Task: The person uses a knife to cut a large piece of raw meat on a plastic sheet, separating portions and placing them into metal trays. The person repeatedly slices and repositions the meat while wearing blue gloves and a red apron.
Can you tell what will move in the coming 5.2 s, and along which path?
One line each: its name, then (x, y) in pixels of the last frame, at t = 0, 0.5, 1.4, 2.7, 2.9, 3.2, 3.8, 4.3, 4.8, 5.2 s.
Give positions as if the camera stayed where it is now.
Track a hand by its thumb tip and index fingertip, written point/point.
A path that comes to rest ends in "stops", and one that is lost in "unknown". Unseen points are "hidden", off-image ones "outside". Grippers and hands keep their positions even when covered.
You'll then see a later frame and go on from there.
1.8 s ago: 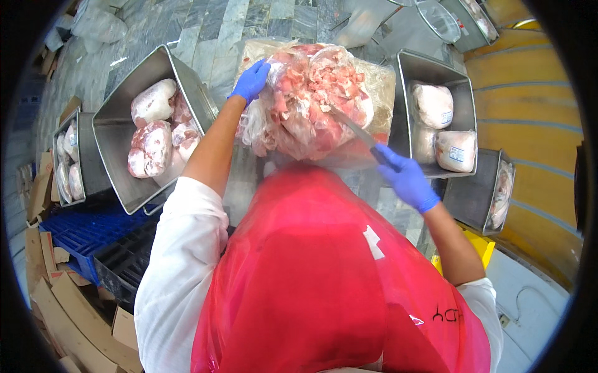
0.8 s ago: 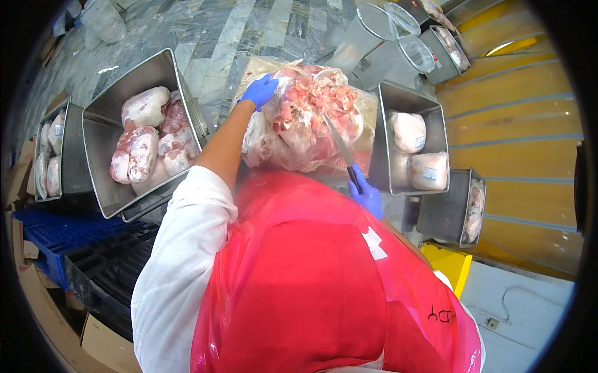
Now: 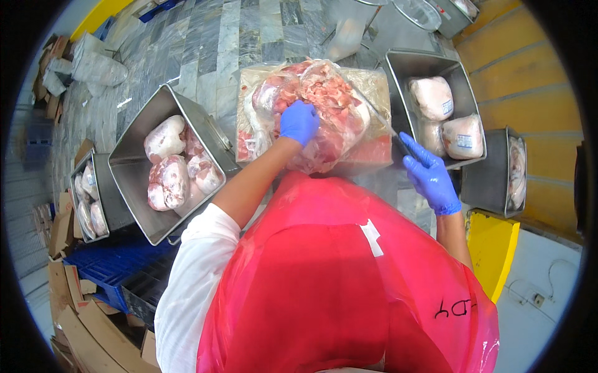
butcher knife with black handle: (385, 126) (376, 155) (362, 137) (354, 143) (356, 138) (354, 147) (351, 122) (370, 117) (365, 119) (363, 131)
left hand: (318, 115)/(311, 113) (319, 137)/(318, 135) (283, 90)/(280, 78) (284, 85)/(277, 73) stops
right hand: (404, 162)/(401, 139) (399, 190)/(397, 164) (388, 169)/(380, 145) (376, 175)/(375, 156) (375, 162)/(371, 144) (366, 173)/(367, 152) (377, 137)/(371, 124) (394, 131)/(400, 118) (394, 143)/(397, 126) (386, 155)/(391, 140)

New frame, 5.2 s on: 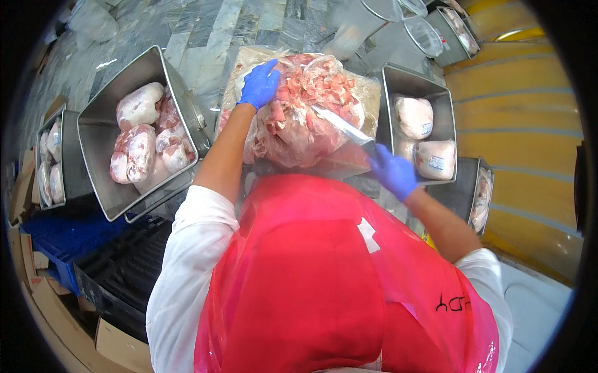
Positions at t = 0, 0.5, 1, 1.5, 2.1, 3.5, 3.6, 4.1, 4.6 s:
butcher knife with black handle: (351, 132) (344, 130) (359, 121) (355, 140) (361, 133) (354, 135) (357, 135) (355, 137) (364, 132)
right hand: (370, 160)/(377, 146) (367, 155)/(364, 148) (386, 144)/(392, 134) (376, 170)/(383, 163) (392, 156)/(393, 149) (374, 161)/(379, 157) (375, 159)/(380, 154) (374, 166)/(381, 165) (383, 159)/(391, 156)

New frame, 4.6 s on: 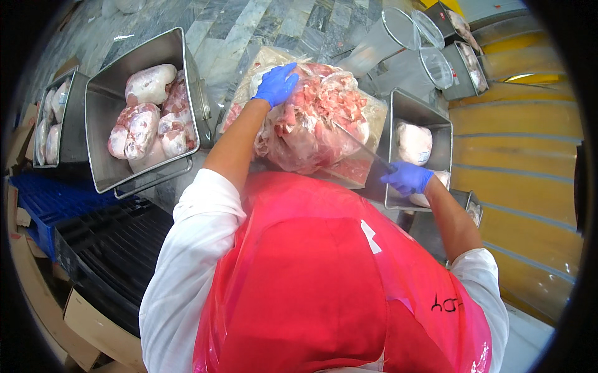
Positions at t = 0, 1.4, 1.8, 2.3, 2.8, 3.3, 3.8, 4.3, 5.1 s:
butcher knife with black handle: (368, 151) (369, 167) (365, 167) (365, 176) (367, 196) (373, 201) (381, 186) (385, 169) (361, 178)
left hand: (296, 77)/(294, 64) (310, 105)/(301, 99) (327, 130)/(315, 124) (322, 127)/(317, 128) (333, 144)/(321, 130) (321, 132)/(317, 130) (320, 171)/(321, 170) (299, 65)/(299, 64) (301, 71)/(298, 66)
right hand: (382, 179)/(391, 178) (370, 197)/(374, 197) (368, 205)/(371, 202) (372, 213)/(376, 207) (380, 228)/(384, 218) (385, 238)/(391, 226) (393, 222)/(401, 207) (402, 202)/(410, 191) (370, 206)/(379, 203)

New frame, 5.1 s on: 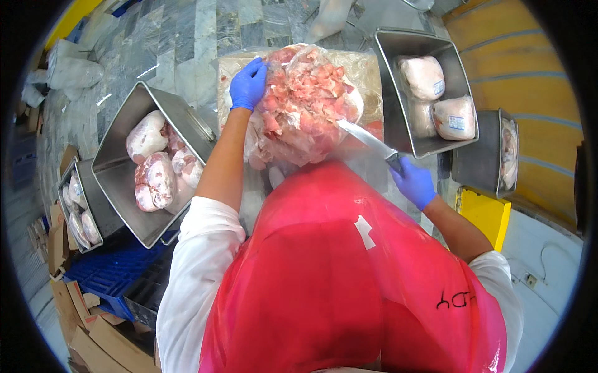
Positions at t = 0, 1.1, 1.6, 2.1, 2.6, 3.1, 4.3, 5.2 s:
butcher knife with black handle: (374, 145) (333, 125) (383, 145) (374, 163) (389, 161) (382, 147) (379, 139) (388, 127)
left hand: (264, 66)/(260, 62) (263, 67)/(259, 63) (327, 121)/(307, 111) (310, 110)/(297, 110) (306, 109)/(299, 112) (259, 63)/(256, 57) (261, 67)/(258, 67) (278, 81)/(275, 78)
right hand: (392, 171)/(401, 165) (363, 157)/(367, 150) (394, 184)/(401, 176) (391, 199)/(397, 182) (410, 192)/(409, 172) (406, 172)/(401, 152) (406, 158)/(407, 154) (420, 149)/(421, 141)

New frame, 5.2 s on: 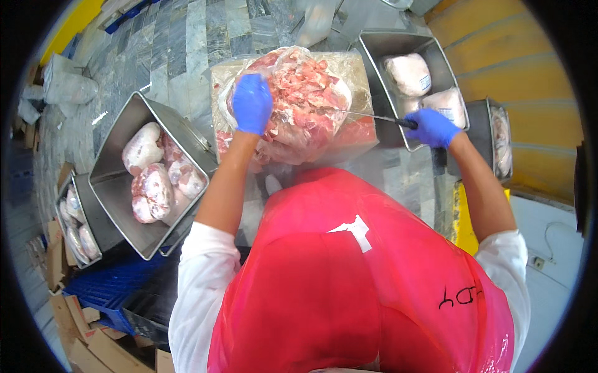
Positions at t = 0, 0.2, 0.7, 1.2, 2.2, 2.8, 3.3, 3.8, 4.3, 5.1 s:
butcher knife with black handle: (377, 117) (379, 135) (396, 149) (381, 117) (346, 162) (349, 156) (365, 154) (343, 159) (374, 182) (403, 161)
left hand: (267, 80)/(264, 79) (302, 107)/(291, 108) (290, 88)/(291, 98) (258, 68)/(257, 62) (263, 64)/(258, 64) (304, 109)/(300, 106) (322, 106)/(319, 103) (337, 114)/(334, 112) (339, 120)/(333, 124) (385, 171)/(386, 166)
right hand: (412, 136)/(411, 128) (409, 167)/(408, 156) (405, 182)/(400, 161) (409, 134)/(400, 127) (348, 194)/(358, 177) (352, 197)/(358, 178) (361, 184)/(362, 165) (334, 190)/(340, 174) (365, 215)/(373, 200) (396, 193)/(403, 179)

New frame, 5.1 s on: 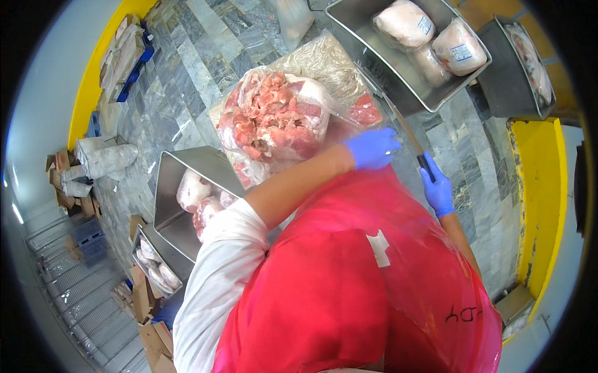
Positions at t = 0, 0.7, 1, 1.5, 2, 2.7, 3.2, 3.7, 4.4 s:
butcher knife with black handle: (411, 136) (329, 73) stops
small meaty bone: hidden (263, 100) (271, 125) (278, 126) (271, 142) (147, 231) hidden hidden hidden
left hand: (394, 153)/(395, 146) (267, 105)/(257, 95) (274, 133)/(265, 123) (296, 119)/(275, 121) (283, 139)/(274, 141) (138, 220)/(140, 223) (243, 120)/(220, 116) (246, 107)/(246, 115) (256, 102)/(247, 110)
right hand: (421, 170)/(426, 152) (330, 97)/(324, 77) (304, 97)/(306, 88) (281, 80)/(283, 72) (292, 72)/(294, 70) (309, 86)/(306, 78) (270, 87)/(254, 73) (246, 86)/(246, 84) (264, 72)/(260, 68)

